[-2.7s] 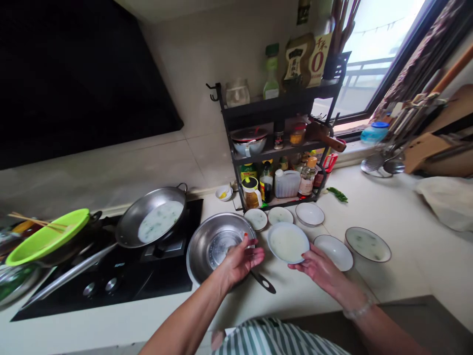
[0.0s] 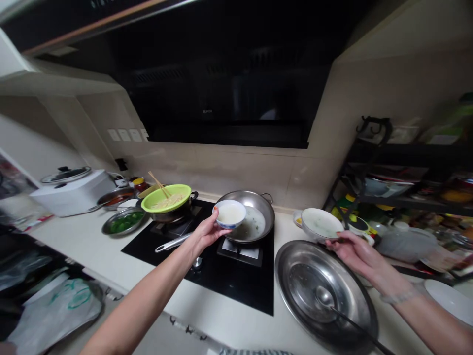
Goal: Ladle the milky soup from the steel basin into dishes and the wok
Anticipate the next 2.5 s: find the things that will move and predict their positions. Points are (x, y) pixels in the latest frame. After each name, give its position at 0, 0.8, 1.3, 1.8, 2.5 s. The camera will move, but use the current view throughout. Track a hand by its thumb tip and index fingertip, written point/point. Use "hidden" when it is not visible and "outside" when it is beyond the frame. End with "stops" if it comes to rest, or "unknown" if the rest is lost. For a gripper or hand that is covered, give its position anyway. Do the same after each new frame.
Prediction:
blue-patterned white bowl: (230, 214) (227, 208) (231, 198) (236, 202) (227, 198)
left hand: (218, 208)/(223, 211) (226, 198)/(223, 201) (233, 205)/(229, 191) (233, 217)/(240, 196) (227, 193)/(221, 191)

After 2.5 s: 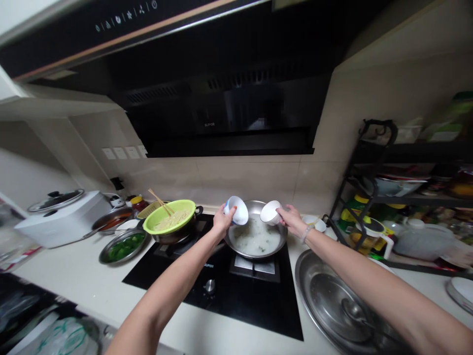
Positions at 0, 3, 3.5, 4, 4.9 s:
blue-patterned white bowl: (236, 211) hidden hidden (273, 305) (273, 305)
small dark-rimmed white dish: (271, 212) (424, 279) stops
small dark-rimmed white dish: hidden (406, 291) outside outside (316, 265)
right hand: (275, 207)/(281, 203) (421, 309)/(425, 304) outside outside (336, 276)/(331, 268)

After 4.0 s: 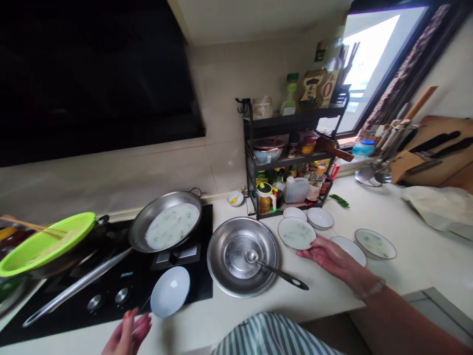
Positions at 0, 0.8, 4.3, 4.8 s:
small dark-rimmed white dish: (296, 234) (198, 237) (300, 243) (303, 242)
right hand: (306, 243)/(303, 233) (199, 245)/(197, 239) (408, 281)/(417, 281) (382, 256)/(386, 250)

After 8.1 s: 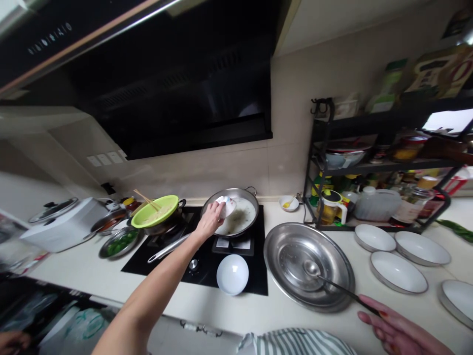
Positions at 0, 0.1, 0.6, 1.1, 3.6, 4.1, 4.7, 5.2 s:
dark-rimmed white bowl: (224, 206) (224, 207) (222, 206) (348, 248) hidden hidden hidden hidden
steel ladle with black handle: (340, 287) (340, 287) (340, 287) (340, 287) (340, 287) (331, 270) (318, 261) (261, 215)
left hand: (223, 219)/(227, 204) (223, 219)/(226, 204) (221, 209)/(216, 207) (330, 255)/(327, 250) (238, 302)/(244, 304) (186, 268)/(186, 263) (188, 246)/(190, 240) (190, 254)/(191, 247)
right hand: (377, 315)/(361, 297) (383, 315)/(366, 296) (409, 322)/(383, 298) (440, 308)/(407, 280) (336, 299)/(334, 296) (344, 274)/(348, 266) (326, 266)/(326, 262) (264, 219)/(263, 216)

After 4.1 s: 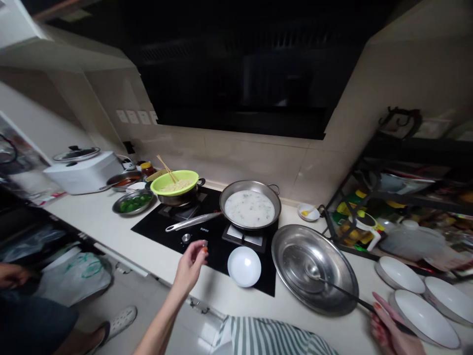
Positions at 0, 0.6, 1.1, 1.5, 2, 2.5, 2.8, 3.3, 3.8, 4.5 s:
steel ladle with black handle: (347, 293) (339, 280) (287, 216) (285, 218) (289, 219) (292, 220) (294, 221) (313, 229) (338, 266) hidden
left hand: (206, 249)/(205, 243) (204, 226)/(205, 220) (205, 234)/(206, 227) (204, 236)/(207, 229) (205, 235)/(207, 227) (204, 235)/(206, 225) (208, 234)/(209, 224) stops
right hand: (372, 304)/(373, 296) (361, 291)/(358, 287) (296, 223)/(293, 219) (294, 218)/(292, 217) (301, 216)/(302, 219) (306, 220)/(307, 221) (308, 221)/(309, 221) (336, 235)/(335, 233) (353, 279)/(349, 272) unknown

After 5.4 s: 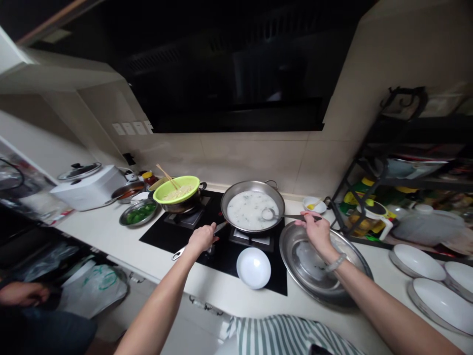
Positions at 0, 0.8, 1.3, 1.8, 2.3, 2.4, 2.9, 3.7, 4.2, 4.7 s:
steel ladle with black handle: (291, 216) (301, 219) (338, 241) (350, 269) (353, 250) (329, 232) (281, 220) (290, 219) stops
right hand: (303, 213)/(301, 213) (320, 215)/(322, 216) (366, 243)/(365, 241) (368, 297)/(358, 284) (382, 254)/(379, 254) (362, 240)/(362, 239) (290, 222)/(288, 221) (305, 214)/(305, 216) stops

